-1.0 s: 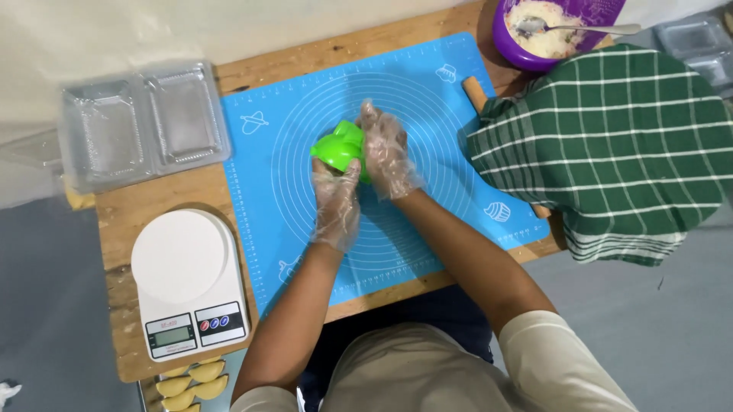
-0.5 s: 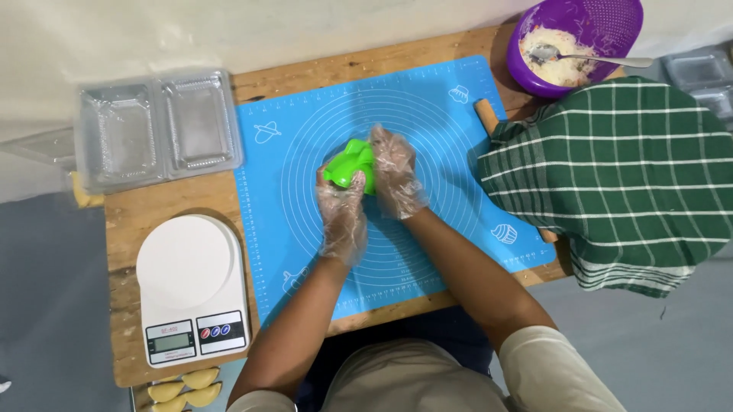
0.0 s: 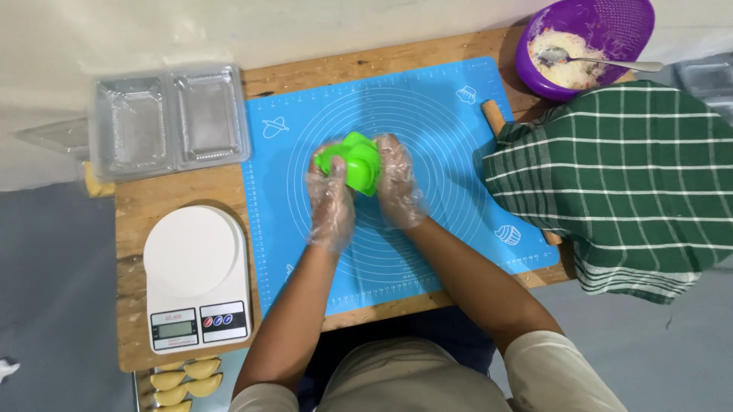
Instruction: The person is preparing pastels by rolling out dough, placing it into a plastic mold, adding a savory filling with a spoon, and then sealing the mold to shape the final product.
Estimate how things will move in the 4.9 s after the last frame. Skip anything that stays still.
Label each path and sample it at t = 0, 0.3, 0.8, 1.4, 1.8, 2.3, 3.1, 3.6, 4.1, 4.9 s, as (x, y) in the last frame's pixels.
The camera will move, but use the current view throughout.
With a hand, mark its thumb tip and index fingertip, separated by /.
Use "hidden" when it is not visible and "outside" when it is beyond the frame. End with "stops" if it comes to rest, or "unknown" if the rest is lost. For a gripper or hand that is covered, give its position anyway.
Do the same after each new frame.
green plastic pastel mold: (350, 161) (340, 147) (341, 151) (336, 142) (322, 155) (319, 153) (320, 151) (315, 151) (318, 151) (330, 138)
half-moon yellow pastel: hidden hidden (336, 153) (339, 144) (325, 157) (324, 168) outside (209, 400) (207, 394) (209, 392)
left hand: (344, 148)/(334, 136) (361, 154)/(309, 115) (352, 162)/(312, 108) (294, 160)/(272, 135) (339, 168)/(311, 143) (333, 170)/(311, 159) outside (186, 410)/outside (176, 410)/outside (225, 408)/(210, 407)
right hand: (369, 143)/(364, 150) (361, 150)/(362, 151) (355, 162)/(362, 161) (367, 151)/(373, 150) (352, 168)/(360, 161) (351, 161)/(361, 160) (367, 150)/(372, 151) (363, 149)/(365, 148) (359, 142)/(363, 142) (368, 135)/(376, 139)

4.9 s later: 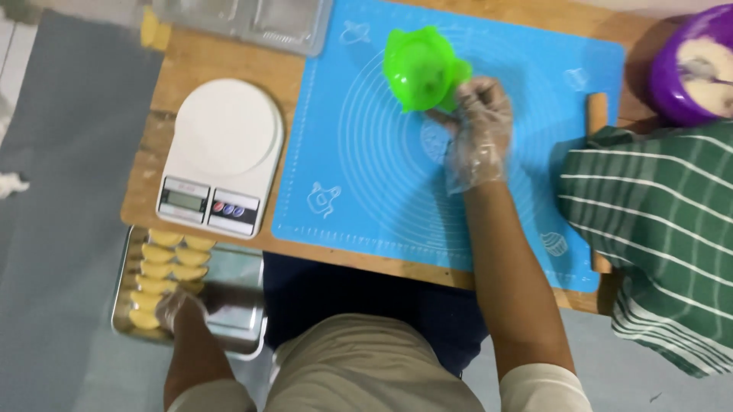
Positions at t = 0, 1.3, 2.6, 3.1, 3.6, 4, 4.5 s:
green plastic pastel mold: (423, 70) (390, 125) (411, 115) (396, 98) (378, 83) (366, 85) (364, 80)
half-moon yellow pastel: (190, 287) (208, 331) hidden hidden hidden hidden hidden
left hand: (201, 307)/(188, 301) (438, 367)/(425, 378) (429, 162)/(428, 96) (412, 135)/(405, 75) (392, 121)/(381, 61) (383, 117)/(369, 61) (377, 115)/(363, 60)
right hand: (462, 85)/(469, 92) (441, 105)/(437, 97) (581, 212)/(604, 189) (554, 201)/(564, 189) (565, 214)/(575, 201) (592, 178)/(618, 155) (556, 182)/(582, 154)

